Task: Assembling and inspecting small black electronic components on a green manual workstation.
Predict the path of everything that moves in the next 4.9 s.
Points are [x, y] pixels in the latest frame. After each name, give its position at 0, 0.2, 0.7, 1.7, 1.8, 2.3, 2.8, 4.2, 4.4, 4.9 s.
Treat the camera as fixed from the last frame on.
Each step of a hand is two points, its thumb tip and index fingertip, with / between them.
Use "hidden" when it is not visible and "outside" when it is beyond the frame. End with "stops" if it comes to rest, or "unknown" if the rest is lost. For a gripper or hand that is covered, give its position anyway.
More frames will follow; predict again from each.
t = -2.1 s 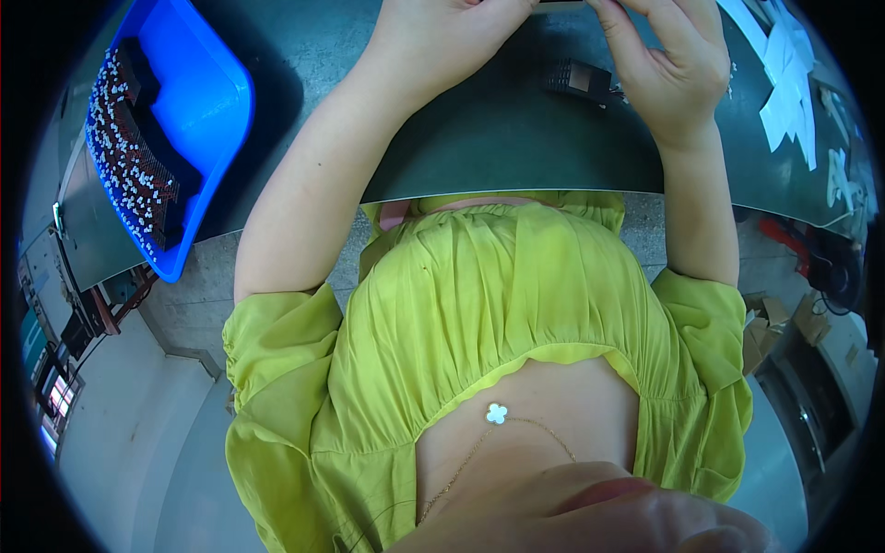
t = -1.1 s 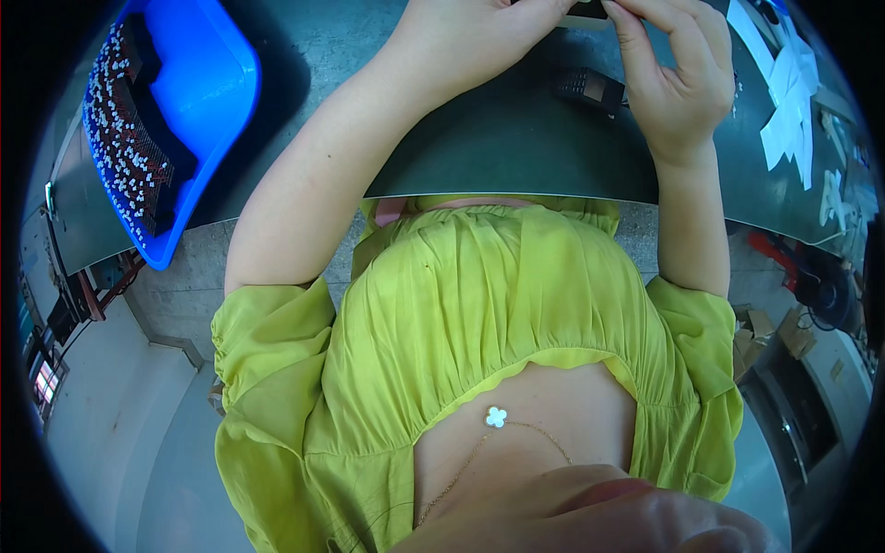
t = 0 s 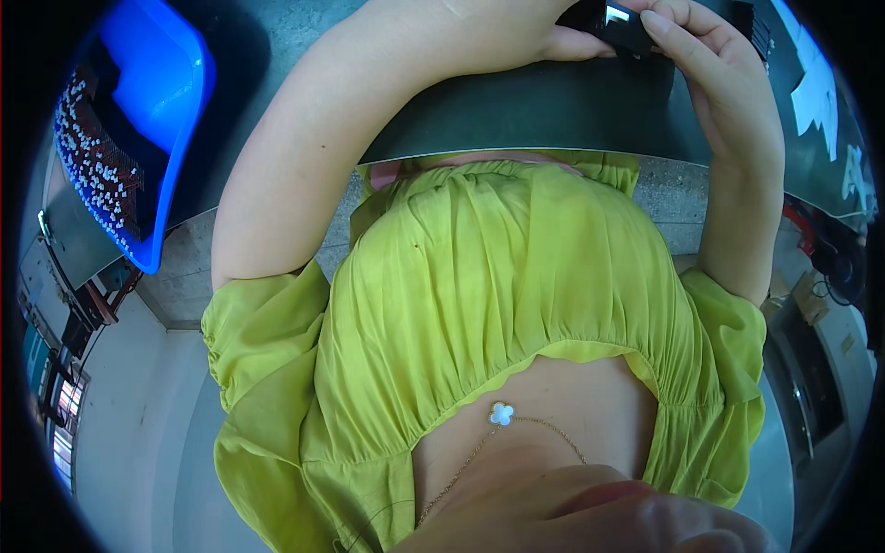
small black wired battery: [625, 25] [625, 25] [625, 25] [625, 25] [625, 25] [625, 25] [625, 25] [755, 39] [754, 33] hidden
left hand: [581, 41]/outside [572, 40]/outside [577, 38]/outside [575, 35]/outside [576, 33]/outside [582, 43]/outside [577, 42]/outside outside unknown
right hand: [638, 18]/[641, 23] [634, 15]/[636, 21] [639, 13]/[636, 20] [636, 10]/[627, 14] [637, 11]/[628, 14] [631, 9]/[625, 13] [624, 11]/[631, 9] [751, 61]/[763, 53] [762, 49]/[775, 39] outside

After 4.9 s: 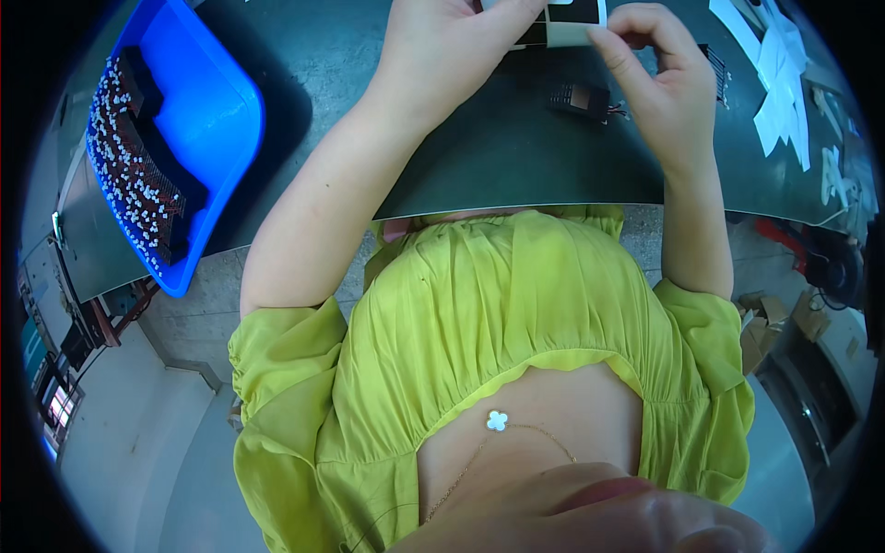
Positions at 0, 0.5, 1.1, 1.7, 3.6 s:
black adhesive patch: [573, 12] [576, 26] [629, 72] [598, 101] [592, 100]
left hand: outside [554, 1]/outside [550, 37]/[557, 9] [559, 110]/[549, 73] [555, 110]/[553, 70]
right hand: [600, 37]/[612, 25] [605, 19]/[611, 10] [669, 75]/[663, 60] [610, 90]/[636, 67] [602, 82]/[626, 64]

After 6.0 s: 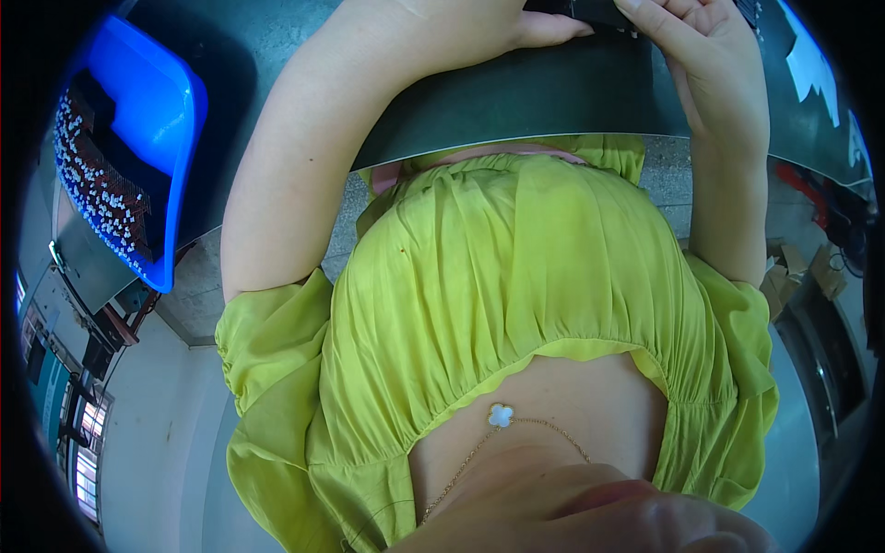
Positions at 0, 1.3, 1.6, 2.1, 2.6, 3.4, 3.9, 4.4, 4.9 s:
small black wired battery: [595, 8] [595, 8] [595, 8] [595, 8] [600, 3] [756, 6] hidden hidden hidden
right hand: outside outside [618, 2]/outside outside [607, 24]/outside [753, 16]/[764, 9] unknown

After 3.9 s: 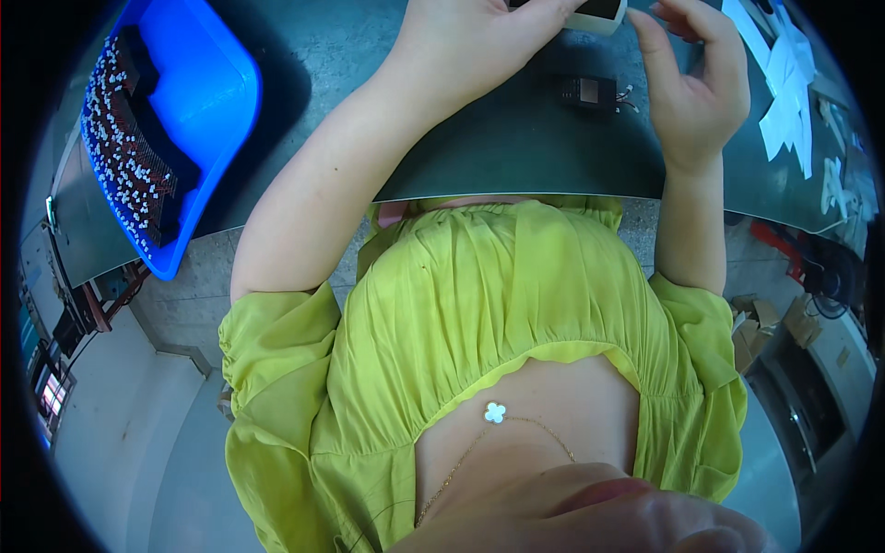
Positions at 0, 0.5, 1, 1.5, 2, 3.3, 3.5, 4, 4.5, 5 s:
black adhesive patch: [599, 7] [606, 11] [599, 16] [656, 67] [608, 93] stops
left hand: outside [569, 6]/outside outside [556, 39]/[558, 8] [564, 105]/[557, 68] [562, 101]/[554, 69] [560, 101]/[554, 69] [561, 100]/[559, 67] [564, 100]/[558, 67] [560, 99]/[551, 67]
right hand: [626, 15]/outside [616, 20]/[632, 12] [615, 16]/[624, 9] [666, 69]/[675, 73] [618, 82]/[619, 84] [609, 75]/[611, 80] [610, 75]/[613, 82] [609, 77]/[612, 85] [609, 75]/[610, 82] [607, 74]/[606, 79]

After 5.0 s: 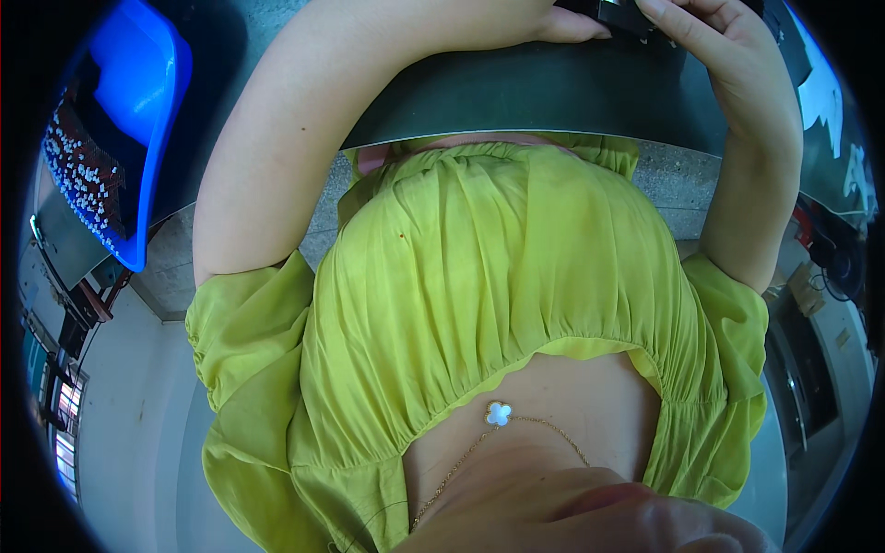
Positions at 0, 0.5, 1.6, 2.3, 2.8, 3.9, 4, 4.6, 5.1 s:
small black wired battery: [618, 11] [618, 11] [618, 11] [611, 8] [764, 25] hidden hidden hidden hidden
right hand: outside/[632, 1] outside outside [642, 26]/[661, 12] [765, 50]/[778, 50] unknown

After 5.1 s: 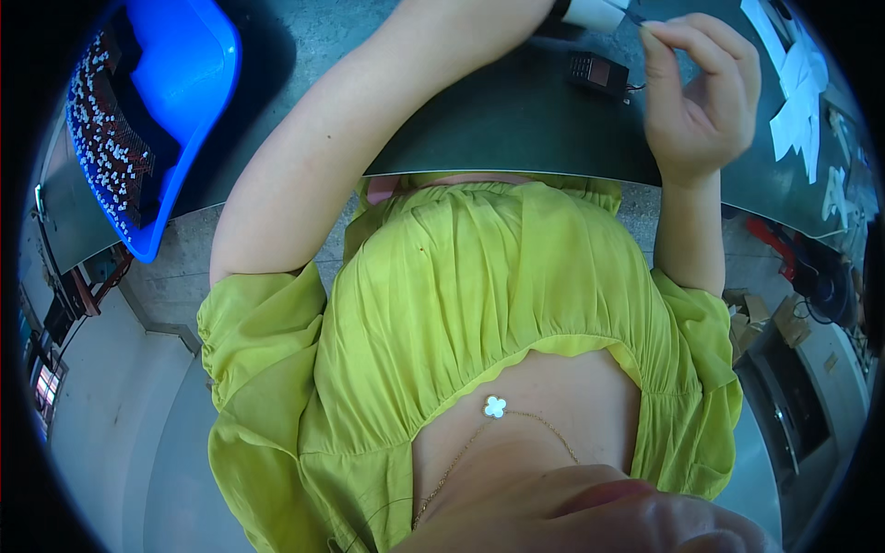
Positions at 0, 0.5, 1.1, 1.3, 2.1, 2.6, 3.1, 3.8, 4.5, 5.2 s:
small black wired battery: [608, 75] [608, 75] [608, 75] [608, 75] [608, 75] [608, 75] [608, 75] [608, 75] [608, 75] [626, 83]
black adhesive patch: [632, 17] [636, 88] [634, 88] [632, 86] [633, 87] [633, 87] [632, 88] [637, 94] hidden hidden
left hand: outside [586, 91]/[592, 49] [587, 89]/[586, 53] [585, 89]/[582, 52] [586, 88]/[583, 52] [587, 87]/[583, 50] [583, 86]/[581, 51] [592, 88]/[595, 52] stops
right hand: [680, 40]/[688, 27] [648, 80]/[650, 85] [645, 74]/[644, 79] [646, 74]/[643, 81] [649, 75]/[645, 83] [646, 74]/[642, 76] [643, 73]/[641, 81] [640, 71]/[639, 76] [643, 67]/[662, 43] [621, 99]/[642, 69]

